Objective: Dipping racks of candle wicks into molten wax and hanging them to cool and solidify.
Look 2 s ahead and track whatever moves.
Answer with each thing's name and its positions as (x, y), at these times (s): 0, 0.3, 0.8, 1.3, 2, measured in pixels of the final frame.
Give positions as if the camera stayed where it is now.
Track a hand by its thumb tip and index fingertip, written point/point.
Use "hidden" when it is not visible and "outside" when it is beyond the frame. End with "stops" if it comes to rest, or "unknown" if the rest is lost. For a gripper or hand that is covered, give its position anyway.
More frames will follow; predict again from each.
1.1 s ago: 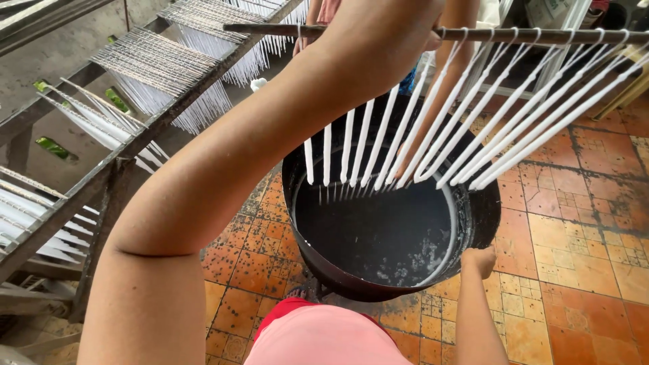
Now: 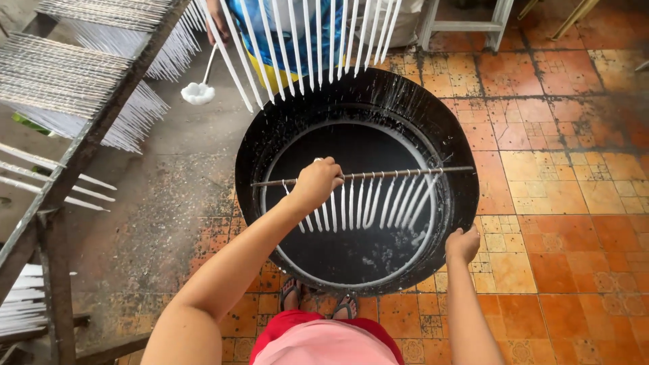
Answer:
rod with hanging white candles: (362, 185) (352, 154) (345, 188) (346, 175) (347, 180)
left hand: (341, 183)/(337, 179) (334, 160)/(331, 156) (329, 196)/(325, 192) (327, 182)/(324, 178) (323, 175)/(317, 170)

